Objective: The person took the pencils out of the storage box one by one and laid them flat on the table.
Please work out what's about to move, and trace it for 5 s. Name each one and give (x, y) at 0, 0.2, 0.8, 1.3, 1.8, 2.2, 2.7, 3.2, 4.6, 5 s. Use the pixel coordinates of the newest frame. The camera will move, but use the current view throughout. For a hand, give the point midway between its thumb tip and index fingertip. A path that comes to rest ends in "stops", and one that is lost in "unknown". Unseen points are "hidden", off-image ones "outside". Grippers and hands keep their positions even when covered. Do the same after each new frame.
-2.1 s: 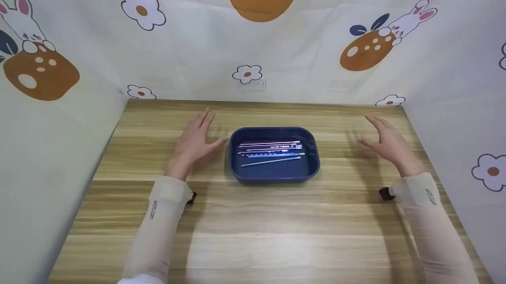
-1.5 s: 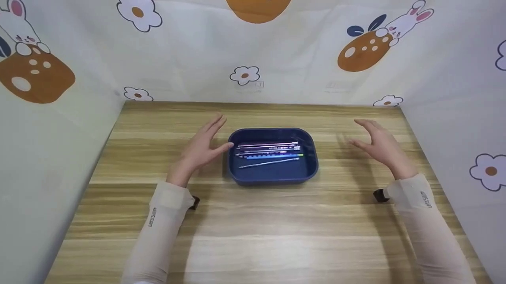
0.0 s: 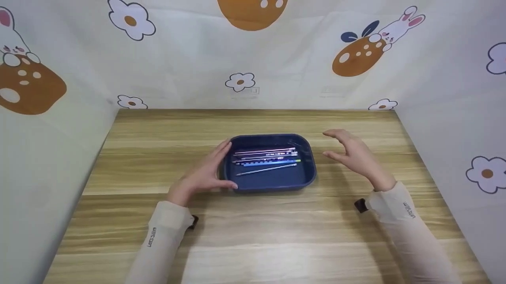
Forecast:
right hand: (321, 145) (315, 147) (296, 154) (282, 162) (271, 168) (267, 171) (266, 172) (269, 172) (271, 172) (273, 171)

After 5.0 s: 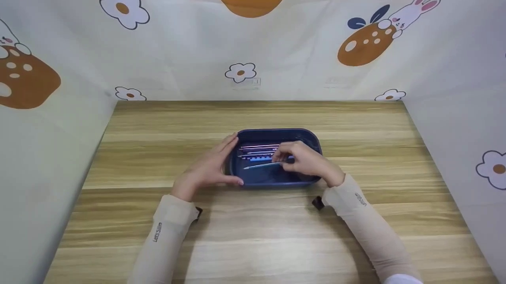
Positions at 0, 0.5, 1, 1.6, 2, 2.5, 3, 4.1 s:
gray-teal pencil: (276, 163) (283, 159) (299, 155) (320, 153) (331, 152) (341, 155) (357, 162) (366, 172)
right hand: (274, 165) (283, 161) (297, 157) (317, 156) (328, 156) (341, 159) (358, 166) (364, 175)

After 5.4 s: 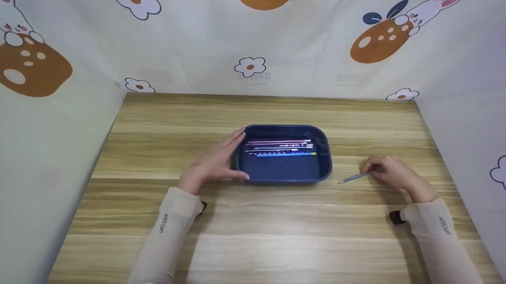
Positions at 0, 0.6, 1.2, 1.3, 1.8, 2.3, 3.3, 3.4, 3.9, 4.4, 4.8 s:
right hand: (363, 175) (361, 174) (358, 173) (357, 173) (355, 171) (349, 167) (338, 164) (337, 163) (329, 161) (317, 160) (302, 159)

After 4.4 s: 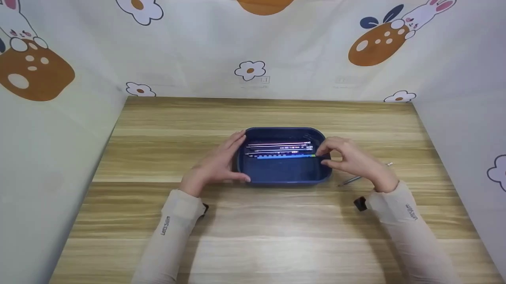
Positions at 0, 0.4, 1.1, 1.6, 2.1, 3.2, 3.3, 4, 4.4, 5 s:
light blue pencil with yellow-green eraser: (286, 157) (286, 157) (286, 157) (286, 157) (287, 159) (286, 163) (287, 163) (292, 160) (304, 158) (335, 159)
right hand: (317, 161) (302, 161) (282, 165) (280, 163) (284, 162) (282, 164) (283, 164) (289, 161) (301, 160) (332, 161)

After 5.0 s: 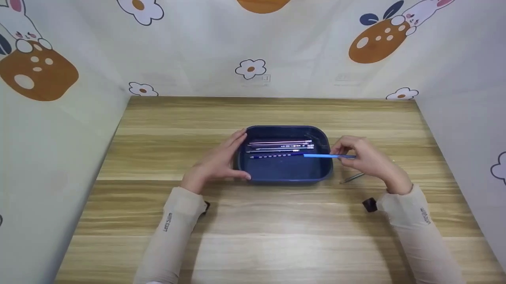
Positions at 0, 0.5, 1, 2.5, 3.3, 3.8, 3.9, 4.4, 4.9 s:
light blue pencil with yellow-green eraser: (335, 156) (356, 159) (367, 160) (360, 160) stops
right hand: (333, 159) (353, 163) (365, 163) (356, 161) (355, 160) (347, 160) (345, 160) (334, 159) (321, 158)

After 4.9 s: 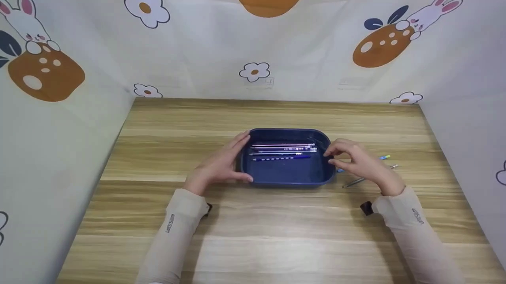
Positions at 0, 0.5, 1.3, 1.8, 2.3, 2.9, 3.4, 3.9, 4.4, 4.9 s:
right hand: (324, 161) (314, 159) (294, 160) (289, 160) (284, 160) (284, 163) (285, 164) (284, 165) (283, 165) (287, 163)

